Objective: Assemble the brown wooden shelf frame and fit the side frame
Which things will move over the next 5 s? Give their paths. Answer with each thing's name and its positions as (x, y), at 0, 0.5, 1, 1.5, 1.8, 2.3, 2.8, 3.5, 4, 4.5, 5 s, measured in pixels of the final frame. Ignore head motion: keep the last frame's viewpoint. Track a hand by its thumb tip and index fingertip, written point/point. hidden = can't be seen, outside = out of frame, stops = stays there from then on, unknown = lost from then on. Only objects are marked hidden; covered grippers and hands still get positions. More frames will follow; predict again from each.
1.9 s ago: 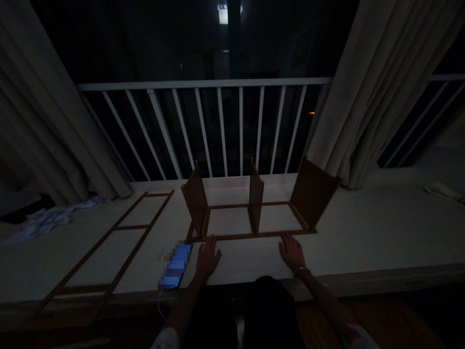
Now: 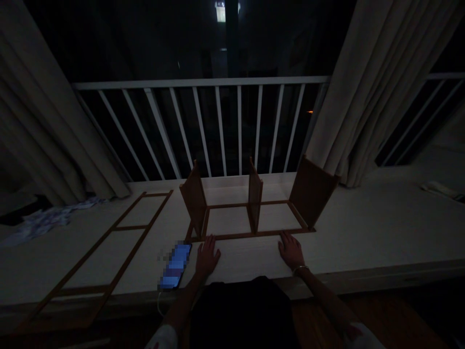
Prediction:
brown wooden shelf unit with three boards: (255, 205) (255, 205) (254, 203) (254, 202) (255, 204) (254, 203) (252, 196) (250, 190) (250, 192) stops
right hand: (283, 244)/(282, 232) (282, 244)/(282, 233) (281, 238)/(278, 233) (268, 232)/(266, 232) (270, 235)/(266, 230) (274, 239)/(268, 230) (269, 228)/(273, 224) (269, 206)/(272, 204) (270, 206)/(273, 203) (269, 198)/(273, 196) (267, 194)/(271, 193)

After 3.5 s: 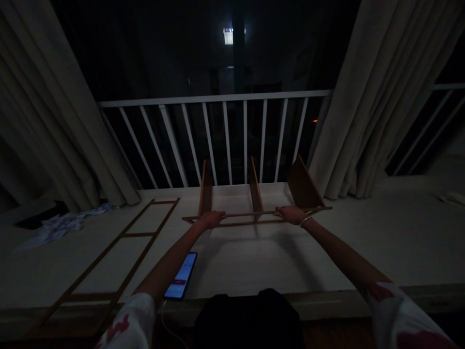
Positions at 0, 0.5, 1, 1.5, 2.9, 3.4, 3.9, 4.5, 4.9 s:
left hand: (226, 218)/(224, 218) (224, 218)/(223, 217) (226, 209)/(224, 210) (227, 205)/(226, 206) (227, 201)/(223, 204) (226, 202)/(224, 199) (225, 217)/(231, 203) (221, 274)/(226, 261) (221, 274)/(226, 260)
right hand: (276, 216)/(279, 214) (277, 216)/(280, 213) (276, 208)/(279, 206) (273, 203)/(277, 202) (271, 200)/(276, 198) (271, 202)/(276, 199) (274, 213)/(272, 207) (283, 271)/(278, 257) (283, 271)/(278, 257)

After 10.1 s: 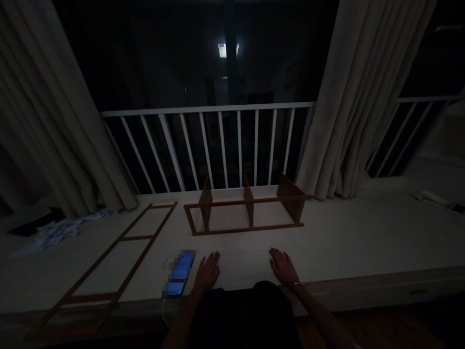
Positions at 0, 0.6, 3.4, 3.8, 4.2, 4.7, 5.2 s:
brown wooden ladder-like side frame: (125, 254) (125, 254) hidden hidden hidden (136, 181) (214, 200)
right hand: (273, 262)/(270, 251) (275, 263)/(271, 252) (272, 261)/(269, 250) (275, 263)/(272, 252) (275, 264)/(271, 253) (275, 271)/(271, 260) (289, 257)/(281, 246)

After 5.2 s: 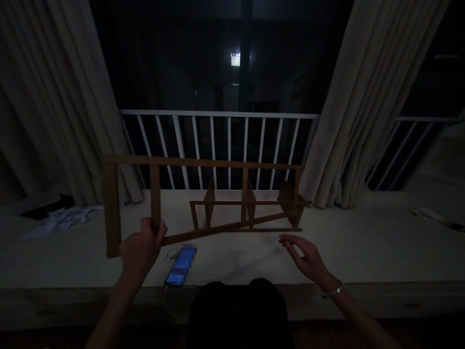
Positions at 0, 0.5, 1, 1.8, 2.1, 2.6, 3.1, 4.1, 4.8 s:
brown wooden ladder-like side frame: (222, 197) (252, 221) (250, 200) (261, 193) (256, 197) (255, 198) (256, 186) (244, 183) (240, 181)
left hand: (165, 224)/(152, 224) (195, 229)/(186, 228) (202, 184)/(193, 180) (229, 190)/(198, 150) (233, 204)/(221, 185) (230, 204)/(234, 210) (229, 188)/(230, 194) (215, 187)/(217, 195) (213, 189)/(216, 196)
right hand: (287, 248)/(281, 238) (273, 228)/(270, 222) (267, 215)/(264, 217) (268, 211)/(262, 216) (265, 212)/(259, 216) (265, 223)/(260, 229) (291, 195)/(286, 192) (275, 190)/(268, 198) (272, 191)/(266, 199)

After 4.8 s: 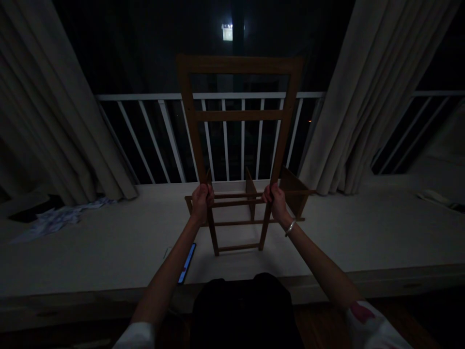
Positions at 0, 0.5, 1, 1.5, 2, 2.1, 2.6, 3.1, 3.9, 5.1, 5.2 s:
brown wooden ladder-like side frame: (238, 174) (240, 176) (240, 176) (243, 181) (261, 184) (271, 190) (287, 216) (291, 233) (285, 233) (275, 239) (276, 241)
left hand: (205, 186)/(210, 193) (205, 187)/(210, 194) (205, 187)/(210, 195) (206, 189)/(211, 197) (226, 187)/(224, 196) (239, 187)/(236, 195) (291, 208)/(281, 208) (301, 228)/(296, 219) (213, 223)/(209, 221) (208, 238)/(209, 249) (208, 239)/(208, 250)
right hand: (278, 184)/(270, 195) (278, 185)/(271, 196) (281, 185)/(271, 196) (278, 196)/(275, 188) (239, 212)/(240, 209) (243, 212)/(243, 211) (265, 225)/(263, 232) (268, 234)/(265, 238) (273, 230)/(269, 236) (267, 236)/(269, 244) (267, 236)/(270, 245)

